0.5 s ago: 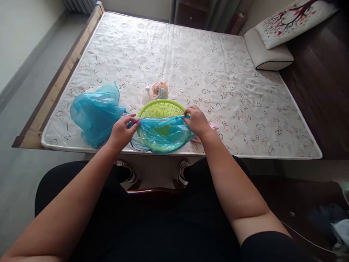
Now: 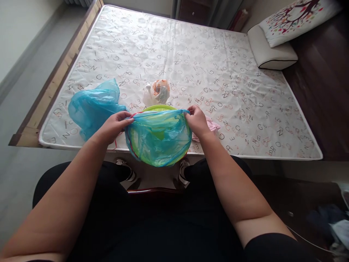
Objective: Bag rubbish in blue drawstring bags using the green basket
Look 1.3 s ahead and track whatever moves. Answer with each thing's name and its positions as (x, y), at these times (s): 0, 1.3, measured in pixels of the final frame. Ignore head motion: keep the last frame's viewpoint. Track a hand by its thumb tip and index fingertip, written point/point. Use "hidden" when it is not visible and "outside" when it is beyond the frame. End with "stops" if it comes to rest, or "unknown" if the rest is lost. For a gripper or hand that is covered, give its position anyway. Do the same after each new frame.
left hand: (136, 121)/(132, 119) (140, 121)/(139, 125)
right hand: (184, 113)/(186, 113) (187, 124)/(192, 118)

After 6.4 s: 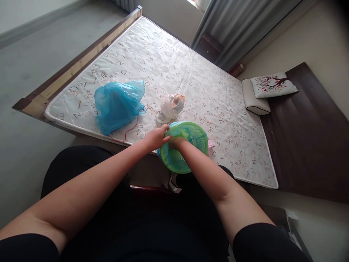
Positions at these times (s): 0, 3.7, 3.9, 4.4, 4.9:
blue drawstring bag: (184, 146) (184, 141) (184, 141) (181, 139) (179, 140)
green plastic basket: (185, 146) (184, 142) (184, 142) (182, 138) (179, 139)
left hand: (169, 137)/(169, 131) (165, 136)/(167, 124) (166, 137)/(167, 125) (163, 124)/(158, 118) (157, 115)/(155, 113)

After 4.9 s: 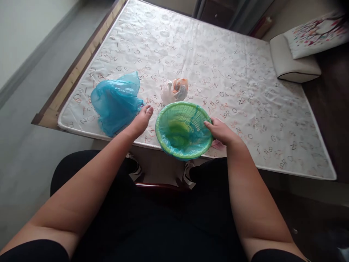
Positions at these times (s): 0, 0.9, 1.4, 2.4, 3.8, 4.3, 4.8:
blue drawstring bag: (183, 132) (178, 131) (178, 131) (178, 131) stops
green plastic basket: (184, 130) (178, 129) (178, 129) (178, 129) stops
left hand: (152, 108)/(152, 105) (160, 118)/(157, 111) (161, 118)/(157, 113) (161, 118)/(157, 114) stops
right hand: (203, 122)/(203, 123) (201, 121)/(199, 116) stops

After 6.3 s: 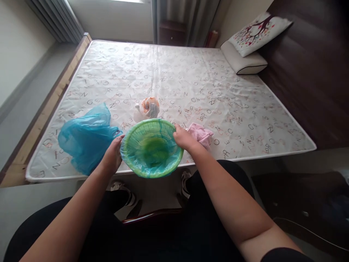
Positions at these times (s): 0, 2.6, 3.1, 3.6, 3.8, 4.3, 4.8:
blue drawstring bag: (152, 149) (164, 150) (163, 147) (162, 145) (163, 144) (160, 138) (155, 139)
white and orange crumpled plastic rubbish: (147, 109) hidden (153, 147) stops
left hand: (123, 136)/(128, 135) (145, 145)/(144, 138) (129, 139)/(136, 142) (145, 154)/(144, 154) (148, 153)/(146, 153) (140, 151)/(137, 149) (131, 149)/(127, 144)

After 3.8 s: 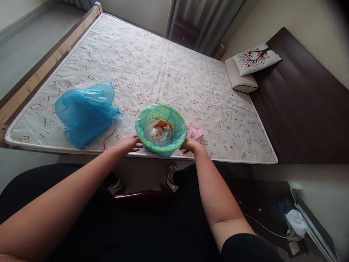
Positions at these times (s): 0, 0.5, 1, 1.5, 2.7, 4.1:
blue drawstring bag: (161, 133) (160, 127) (158, 126) (156, 127) (152, 127) (149, 130)
left hand: (147, 138)/(144, 139) (139, 134)/(136, 133) (134, 130)/(130, 125) (131, 129)/(125, 120) (130, 130)/(126, 121) (124, 126)/(121, 117)
right hand: (172, 146)/(176, 144) (185, 134)/(186, 133) (186, 126)/(187, 125) (183, 125)/(186, 117) (193, 122)/(188, 117) (141, 152)/(130, 148)

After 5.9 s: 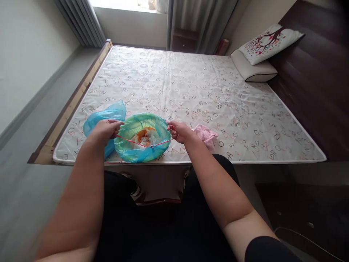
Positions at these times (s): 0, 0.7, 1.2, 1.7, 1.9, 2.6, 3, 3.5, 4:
blue drawstring bag: (142, 141) (144, 130) (155, 135) (152, 133) (152, 131) (146, 123) (146, 128) (149, 137) (149, 140)
green plastic basket: (143, 138) (147, 130) stops
white and orange crumpled plastic rubbish: (144, 137) (144, 137) (154, 129) (152, 126) (149, 131) hidden hidden hidden hidden
left hand: (123, 122)/(121, 120) (122, 123)/(113, 116) (134, 128)/(135, 117) (122, 113)/(126, 115) (114, 105)/(119, 107) (68, 89)/(76, 87) (110, 90)/(102, 77) (143, 113)/(139, 112) (146, 110)/(143, 126)
right hand: (167, 121)/(169, 123) (165, 118)/(166, 118) (182, 109)/(184, 111) (178, 97)/(183, 106) (180, 96)/(182, 103) (185, 86)/(185, 89) (168, 84)/(171, 70) (151, 108)/(153, 112) (145, 123)/(146, 127)

